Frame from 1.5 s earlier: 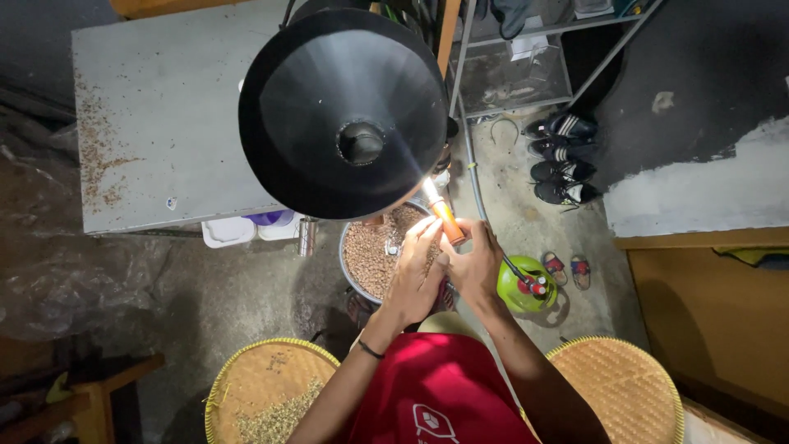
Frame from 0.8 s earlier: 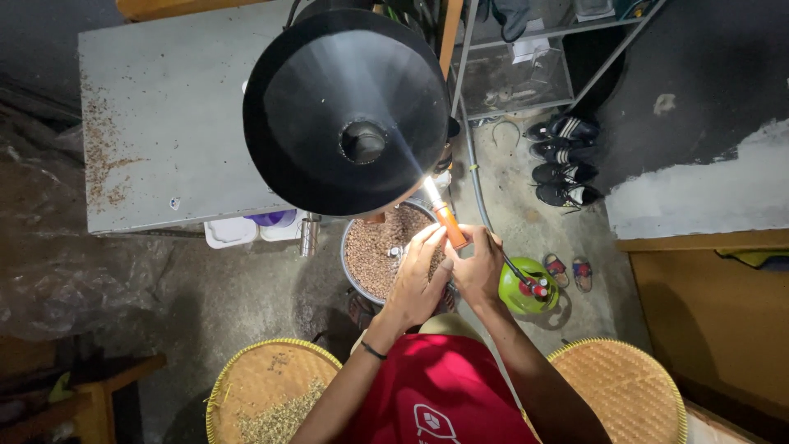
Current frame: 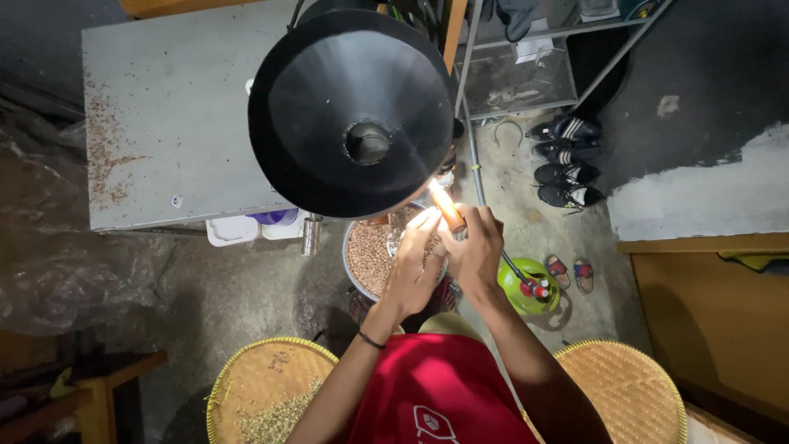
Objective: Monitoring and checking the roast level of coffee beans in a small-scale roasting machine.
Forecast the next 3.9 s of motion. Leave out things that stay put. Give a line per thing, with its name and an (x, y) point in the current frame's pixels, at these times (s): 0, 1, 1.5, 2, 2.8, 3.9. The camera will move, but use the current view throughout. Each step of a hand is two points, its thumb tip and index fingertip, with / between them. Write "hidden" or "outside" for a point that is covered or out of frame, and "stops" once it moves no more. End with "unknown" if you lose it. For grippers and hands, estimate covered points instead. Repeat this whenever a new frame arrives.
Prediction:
left hand: (444, 246)/(439, 215) (434, 216)/(423, 191) (442, 231)/(439, 204) (451, 257)/(448, 221) (452, 267)/(450, 234) (426, 224)/(414, 206)
right hand: (440, 224)/(455, 214) (438, 199)/(438, 196) (442, 227)/(455, 212) (446, 242)/(460, 225) (449, 249)/(463, 231) (437, 183)/(436, 193)

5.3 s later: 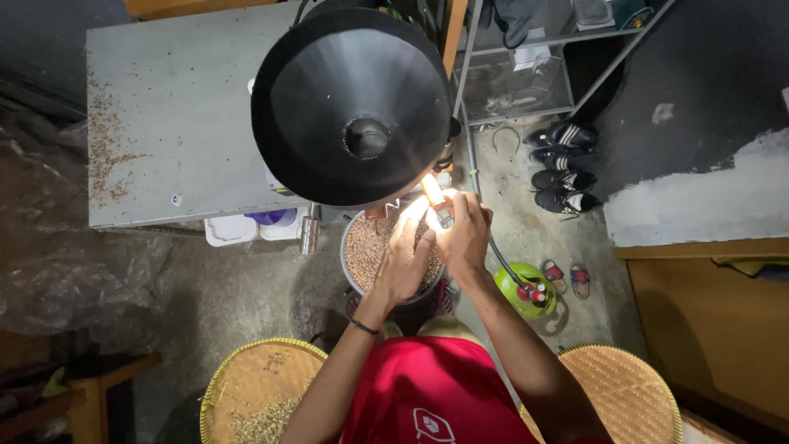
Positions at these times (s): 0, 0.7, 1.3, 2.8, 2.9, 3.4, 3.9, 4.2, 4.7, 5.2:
left hand: (433, 230)/(426, 206) (446, 250)/(438, 216) (419, 288)/(418, 275) (366, 278)/(366, 268) (362, 278)/(362, 269) (356, 282)/(354, 276) (355, 300)/(354, 299) (363, 314)/(360, 311) (371, 296)/(373, 290) (373, 275)/(378, 265)
right hand: (432, 212)/(446, 210) (439, 227)/(444, 220) (428, 266)/(426, 263) (388, 275)/(385, 269) (394, 270)/(393, 264) (422, 269)/(423, 268) (445, 292)/(443, 296) (439, 302)/(437, 307) (416, 292)/(415, 287) (408, 267)/(406, 256)

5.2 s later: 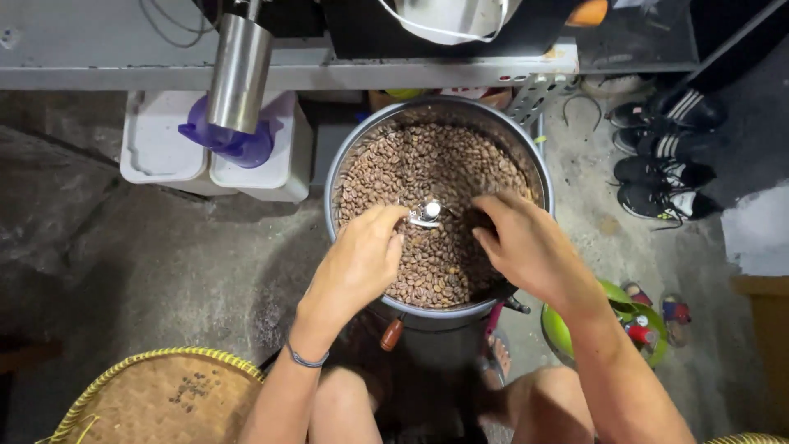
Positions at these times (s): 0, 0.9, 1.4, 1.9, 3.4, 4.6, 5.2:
roasted coffee beans: (435, 210) (435, 210) (435, 210) (435, 210) (418, 191) (419, 217) (434, 228)
left hand: (395, 235)/(409, 215) (381, 238)/(403, 220) (368, 219)/(386, 209) (374, 219)/(387, 191) (380, 163)/(389, 157) (371, 175)/(357, 166) (374, 189)/(364, 206)
right hand: (480, 228)/(474, 205) (405, 264)/(452, 257) (436, 219)/(438, 217) (429, 203)/(414, 198) (410, 134)/(395, 150) (405, 187)/(401, 180) (478, 181)/(459, 181)

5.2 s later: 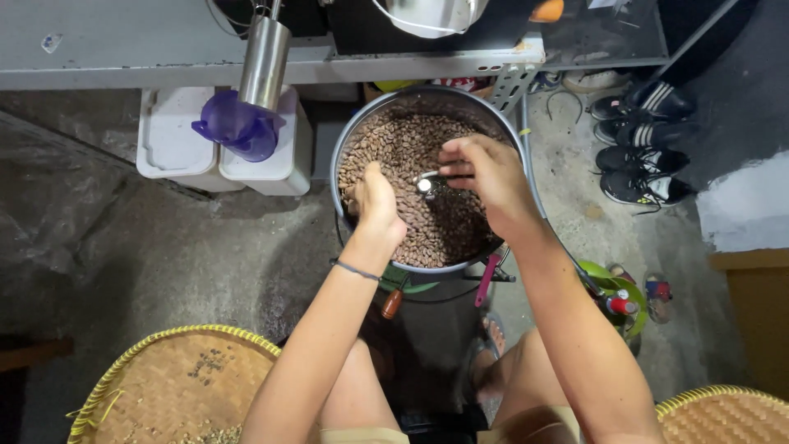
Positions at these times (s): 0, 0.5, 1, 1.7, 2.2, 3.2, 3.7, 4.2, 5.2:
left hand: (376, 156)/(367, 178) (400, 138)/(392, 135) (409, 141)/(376, 148) (456, 92)/(457, 103) (414, 127)/(413, 138) (450, 118)/(448, 128) (400, 158)/(408, 152) (405, 165)/(407, 165) (381, 163)/(382, 156)
right hand: (461, 145)/(446, 147) (485, 150)/(469, 153) (497, 148)/(478, 152) (498, 153)/(480, 160) (515, 150)/(488, 156) (488, 160)/(474, 161) (467, 172)/(455, 178) (456, 184)/(452, 197) (422, 163)/(420, 156)

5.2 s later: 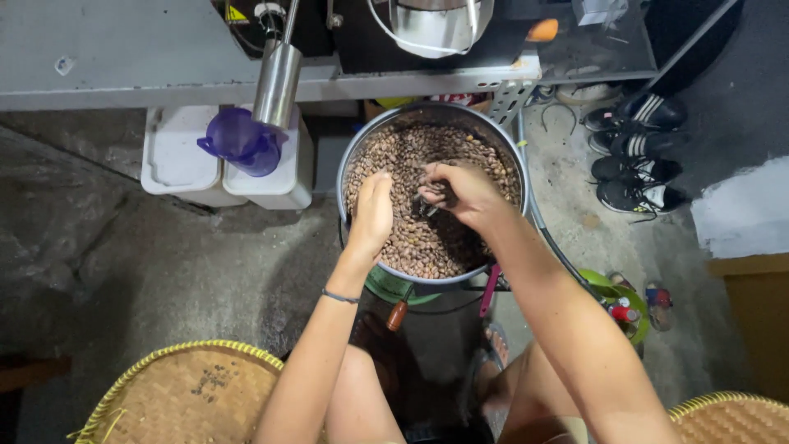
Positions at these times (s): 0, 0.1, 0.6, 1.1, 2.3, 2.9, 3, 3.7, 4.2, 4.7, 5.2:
roasted coffee beans: (428, 197) (425, 192) (427, 194) (428, 183) (428, 185) (437, 176) (441, 162) (434, 171) (434, 171) (434, 171) (424, 188)
left hand: (387, 177)/(387, 170) (392, 174)/(393, 169) (383, 175)/(377, 168) (393, 170)/(387, 172) (389, 169)/(398, 181) (391, 156)/(397, 182) (387, 146)/(398, 174) (372, 161)/(383, 183) (373, 183)/(385, 194) (373, 163)/(383, 174) (383, 150)/(397, 159)
right hand: (426, 175)/(423, 169) (419, 154)/(420, 158) (453, 152)/(443, 156) (435, 218)/(460, 192) (429, 189)/(445, 201) (425, 166)/(421, 163) (427, 146)/(420, 144) (502, 168)/(482, 172) (459, 200)/(442, 205) (431, 206)/(427, 209) (425, 173)/(419, 193)

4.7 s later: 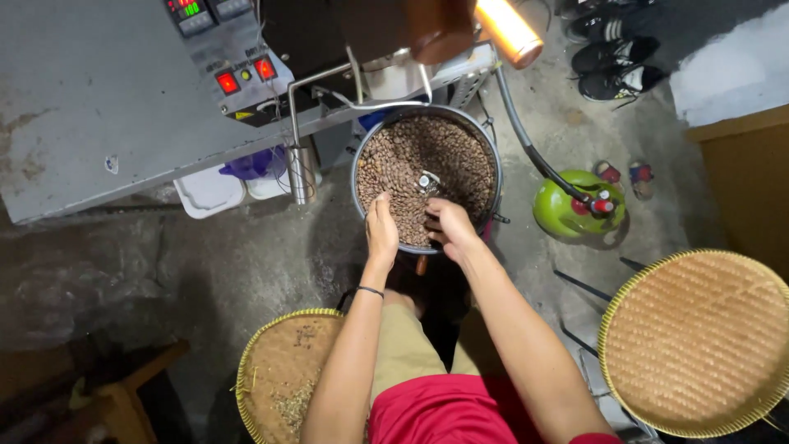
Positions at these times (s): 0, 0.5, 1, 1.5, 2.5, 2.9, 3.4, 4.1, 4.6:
roasted coffee beans: (424, 180) (420, 197) (422, 170) (426, 180) (418, 169) (426, 177) (420, 199) (426, 174) (426, 178)
left hand: (381, 198)/(388, 193) (387, 192)/(396, 186) (393, 179)/(396, 175) (406, 186)/(399, 175) (397, 178)/(394, 167) (388, 192)/(387, 181) (390, 191)/(392, 184) (394, 196)/(385, 189) (410, 201)/(394, 187)
right hand: (429, 208)/(426, 204) (418, 188)/(417, 196) (432, 154)/(417, 158) (446, 192)/(441, 196) (435, 150)/(419, 152) (440, 194)/(431, 197) (424, 186)/(419, 197) (453, 164)/(448, 164) (440, 186)/(442, 190)

